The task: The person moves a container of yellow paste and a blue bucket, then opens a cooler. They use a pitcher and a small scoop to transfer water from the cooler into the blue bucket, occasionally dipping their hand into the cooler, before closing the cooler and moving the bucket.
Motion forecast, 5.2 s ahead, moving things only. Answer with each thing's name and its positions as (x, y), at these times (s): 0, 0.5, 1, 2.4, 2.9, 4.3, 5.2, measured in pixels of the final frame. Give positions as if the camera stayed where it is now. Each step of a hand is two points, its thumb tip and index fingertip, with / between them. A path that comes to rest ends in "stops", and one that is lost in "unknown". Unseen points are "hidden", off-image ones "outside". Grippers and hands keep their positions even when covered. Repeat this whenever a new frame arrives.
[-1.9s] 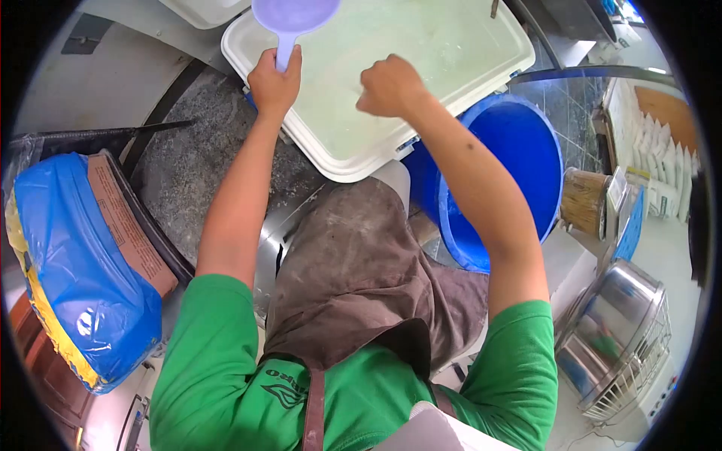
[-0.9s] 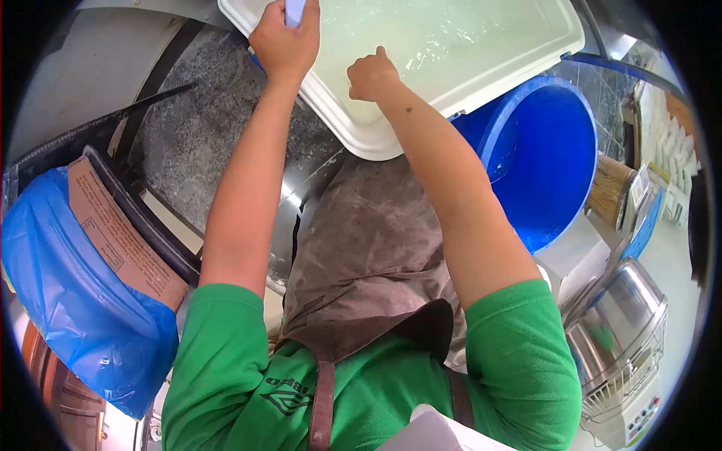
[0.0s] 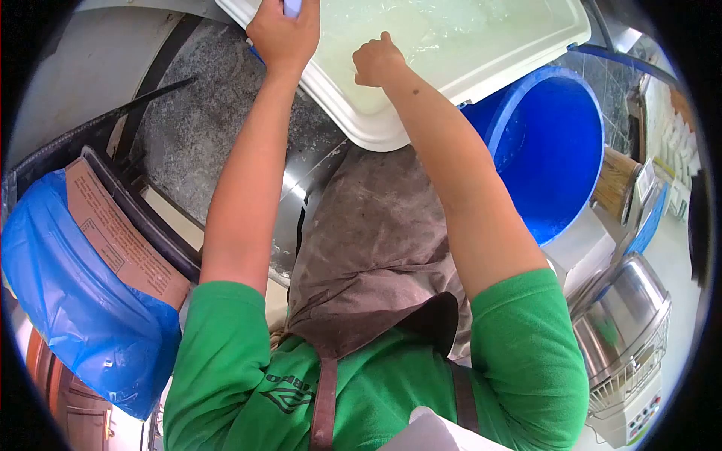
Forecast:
purple plastic scoop: (292, 6) (292, 8) (292, 8) outside outside outside hidden
clear plastic measuring pitcher: (378, 51) (378, 50) (379, 49) (375, 41) (401, 29) (575, 58) (598, 91)
right hand: (367, 72)/(371, 68) (365, 74)/(370, 66) (366, 72)/(370, 66) (383, 34)/(400, 47) (446, 20)/(441, 40) (619, 100)/(601, 119) (619, 140)/(597, 158)

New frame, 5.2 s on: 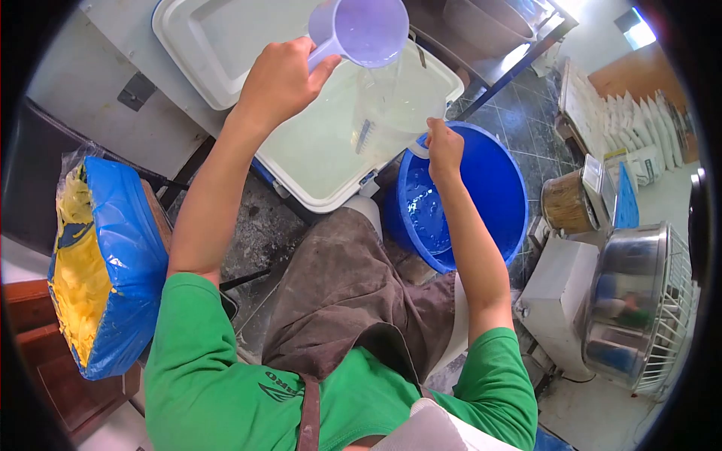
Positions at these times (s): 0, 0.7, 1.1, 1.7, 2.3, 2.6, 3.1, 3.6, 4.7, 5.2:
purple plastic scoop: (361, 30) (381, 31) (389, 35) (415, 42) (287, 45) (295, 95) (289, 98) (284, 95) stops
clear plastic measuring pitcher: (397, 104) (393, 108) (393, 107) (395, 109) (390, 110) (390, 110) (392, 109) (457, 145) (452, 216) (472, 210)
left hand: (340, 56)/(309, 62) (357, 56)/(328, 56) (357, 63)/(337, 57) (368, 81)/(355, 70) (281, 77)/(271, 67) (284, 125)/(278, 118) (289, 129)/(280, 128) (285, 126)/(276, 126) stops
right hand: (430, 116)/(428, 137) (429, 115)/(427, 133) (429, 113)/(428, 135) (428, 112)/(426, 134) (427, 112)/(426, 133) (426, 112)/(425, 131) (428, 113)/(428, 133) (505, 156)/(497, 160) (439, 196)/(460, 204) (428, 227)/(432, 226)

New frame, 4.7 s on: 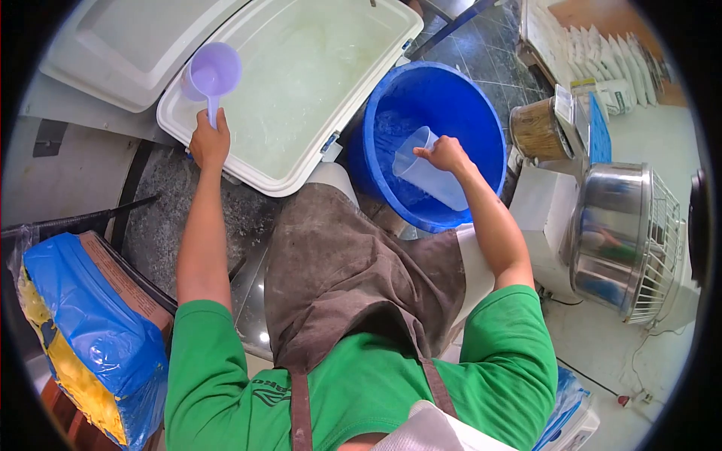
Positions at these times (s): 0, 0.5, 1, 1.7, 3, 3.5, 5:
purple plastic scoop: (212, 72) (207, 71) (197, 89) (204, 118) (207, 127) (207, 126) (207, 115)
clear plastic measuring pitcher: (431, 169) (452, 160) (364, 78) (276, 118) (279, 136) (280, 137) (287, 124)
right hand: (414, 149)/(437, 154) (405, 184)/(409, 181) (371, 83)/(392, 78) (261, 147)/(264, 142) (268, 153)/(272, 149) (272, 155)/(275, 150) (266, 147)/(271, 143)

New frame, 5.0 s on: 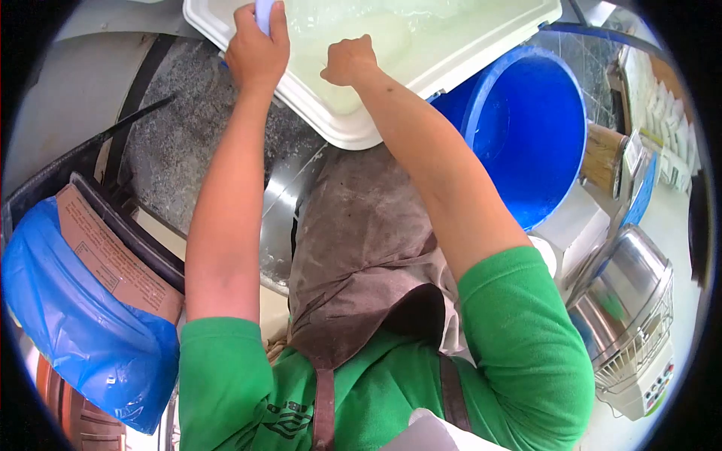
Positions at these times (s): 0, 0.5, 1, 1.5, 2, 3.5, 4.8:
purple plastic scoop: (265, 11) outside outside outside (357, 73) (360, 29) hidden
clear plastic measuring pitcher: (370, 47) (344, 17) outside (537, 18) (549, 46) (557, 56) (570, 54)
left hand: (288, 1)/(259, 7) (276, 1)/(255, 8) outside/(254, 7) (318, 16)/(303, 14) (337, 72)/(325, 65) (338, 21)/(340, 39) unknown
right hand: (333, 68)/(341, 64) (373, 6)/(374, 26) outside/(461, 2) (604, 64)/(591, 72) (596, 94)/(580, 106) (592, 93)/(576, 105) (599, 99)/(576, 115)

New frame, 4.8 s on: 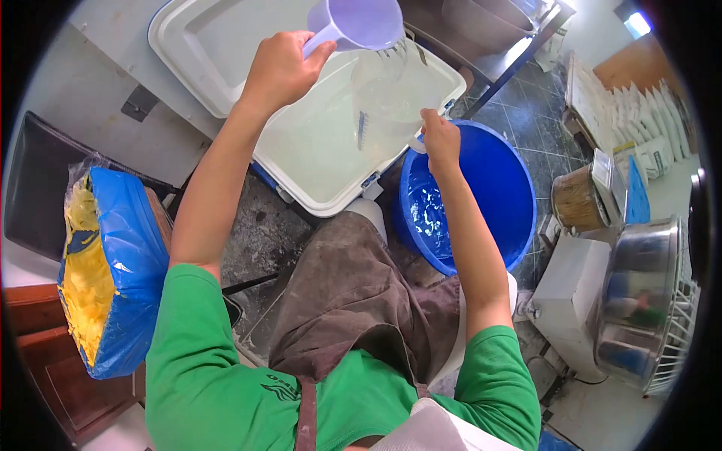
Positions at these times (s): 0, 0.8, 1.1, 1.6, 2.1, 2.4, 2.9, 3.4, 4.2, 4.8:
purple plastic scoop: (359, 20) (366, 30) (370, 34) (374, 36) (377, 52) (391, 59) (324, 153) (332, 185) (302, 64) (353, 39)
left hand: (336, 42)/(321, 45) (343, 48)/(329, 45) (344, 53)/(331, 47) (343, 66)/(333, 55) (351, 91)/(342, 79) (347, 98)/(350, 86) (309, 147)/(309, 140) (326, 184)/(326, 180) (290, 83)/(279, 86) (323, 58)/(309, 57)

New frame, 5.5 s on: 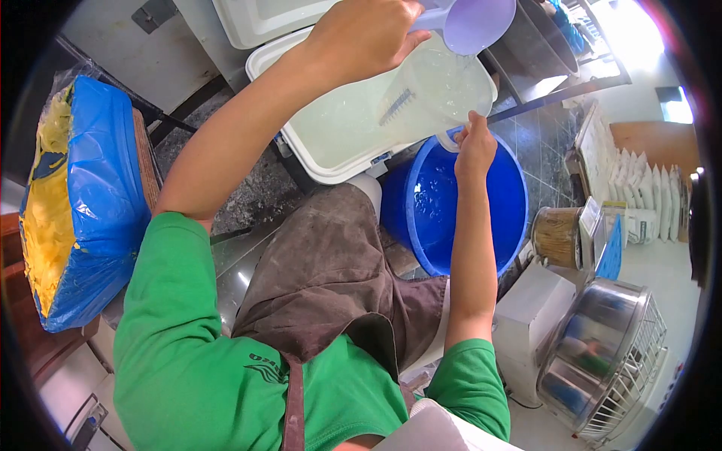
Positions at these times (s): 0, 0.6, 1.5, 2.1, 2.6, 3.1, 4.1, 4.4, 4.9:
purple plastic scoop: (473, 20) (448, 0) (462, 12) (324, 34) (334, 61) (326, 52) (323, 50) (320, 48) (305, 53)
clear plastic measuring pitcher: (437, 87) (437, 86) (437, 87) (451, 105) (502, 179) (466, 216) (488, 239) (464, 220) (403, 92)
left hand: (426, 32)/(406, 19) outside (413, 20)/(394, 10) (305, 64)/(287, 73) (312, 91)/(297, 97) (312, 87)/(298, 91) (310, 86)/(297, 90) (308, 85)/(296, 89) (301, 83)/(290, 86)
right hand: (473, 110)/(464, 124) (473, 110)/(464, 124) (472, 109)/(462, 120) (486, 122)/(476, 137) (534, 194)/(524, 201) (477, 196)/(488, 214) (449, 213)/(463, 210) (444, 207)/(460, 208) (392, 106)/(401, 104)

